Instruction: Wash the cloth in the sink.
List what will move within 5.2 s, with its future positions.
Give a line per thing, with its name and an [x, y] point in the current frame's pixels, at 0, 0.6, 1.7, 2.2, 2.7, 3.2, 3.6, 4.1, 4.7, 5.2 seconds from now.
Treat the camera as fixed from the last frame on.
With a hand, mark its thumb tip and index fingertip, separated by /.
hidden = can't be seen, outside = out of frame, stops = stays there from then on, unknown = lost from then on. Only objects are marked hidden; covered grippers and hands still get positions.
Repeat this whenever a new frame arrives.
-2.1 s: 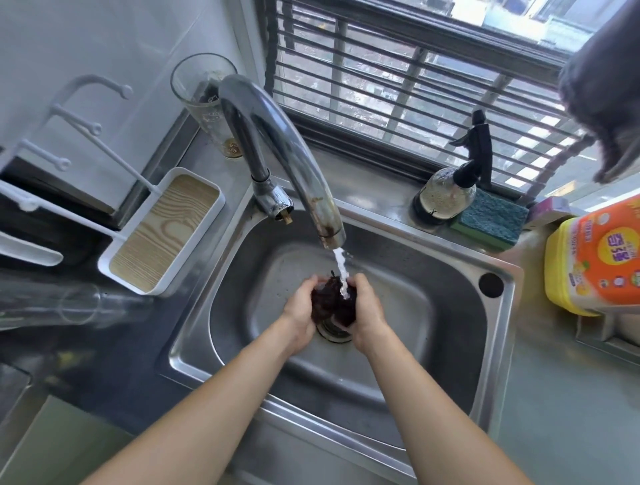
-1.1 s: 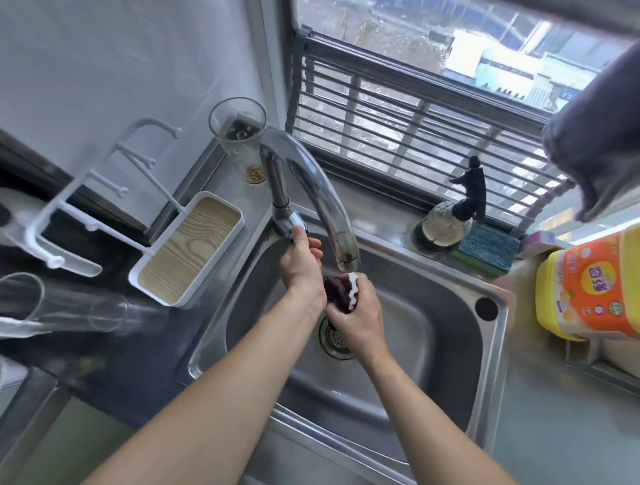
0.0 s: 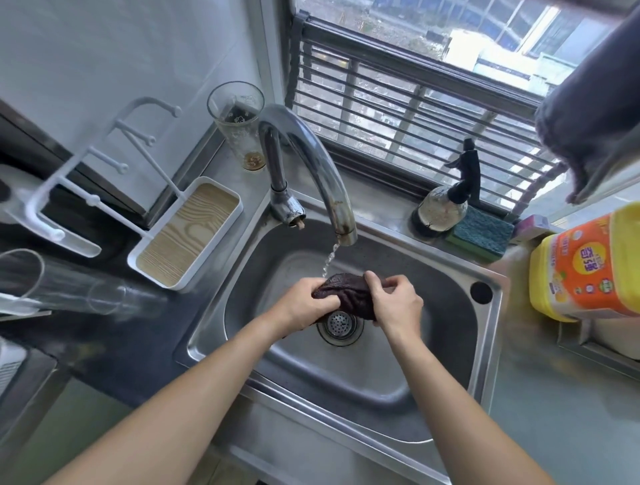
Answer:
dark brown cloth: [347, 295] [327, 300] [326, 313] [326, 330] [339, 322] [344, 322] [319, 320] [330, 328] [331, 327] [336, 306]
left hand: [336, 301]/[330, 305] [337, 330]/[335, 285] [312, 301]/[315, 301] [325, 354]/[323, 345] [323, 308]/[328, 306] [340, 290]/[342, 294] [308, 305]/[313, 304] [317, 331]/[317, 333] [329, 345]/[323, 342] [329, 295]/[328, 295]
right hand: [369, 271]/[377, 284] [337, 310]/[331, 285] [316, 336]/[327, 332] [333, 338]/[334, 325] [335, 304]/[323, 315] [348, 306]/[309, 322] [307, 349]/[321, 342] [332, 335]/[335, 328] [339, 323]/[339, 316] [334, 316]/[342, 310]

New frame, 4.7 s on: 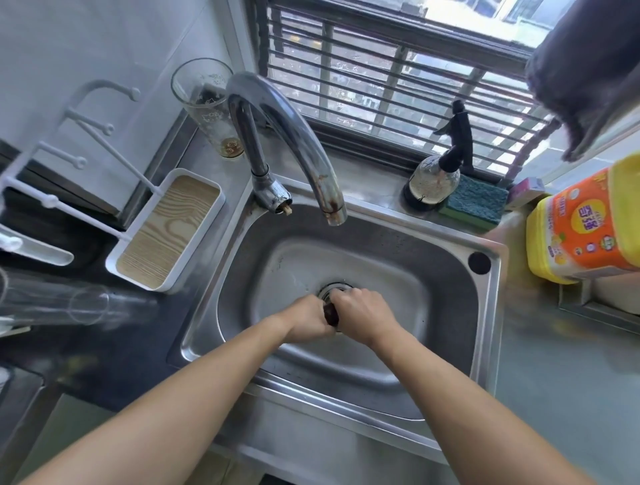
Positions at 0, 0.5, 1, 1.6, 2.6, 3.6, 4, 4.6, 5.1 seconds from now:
dark brown cloth: [330, 313] [333, 291] [330, 289] [350, 281] [342, 291] [345, 286] [347, 278] [331, 270] [337, 286]
left hand: [330, 332]/[323, 330] [325, 281]/[324, 281] [322, 308]/[318, 276] [312, 273]/[324, 271] [324, 258]/[338, 254] [296, 273]/[294, 256] [290, 258]/[278, 263] [322, 262]/[334, 260] [327, 246]/[323, 260]
right hand: [338, 308]/[337, 301] [332, 301]/[340, 294] [349, 265]/[335, 267] [377, 247]/[368, 262] [367, 264]/[341, 276] [393, 311]/[395, 290] [392, 276]/[412, 285] [371, 280]/[345, 274] [358, 268]/[353, 257]

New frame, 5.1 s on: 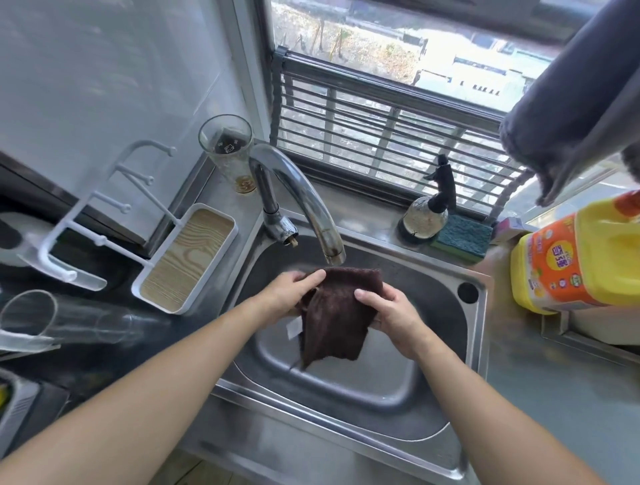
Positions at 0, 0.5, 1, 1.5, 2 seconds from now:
dark brown cloth: [337, 312] [333, 325] [341, 324] [508, 347] [534, 355]
left hand: [329, 275]/[325, 287] [327, 320]/[294, 276] [329, 312]/[320, 316] [496, 342]/[486, 323] [503, 381]/[521, 348]
right hand: [356, 296]/[352, 285] [354, 306]/[352, 286] [351, 328]/[365, 325] [528, 351]/[540, 334] [534, 397]/[541, 361]

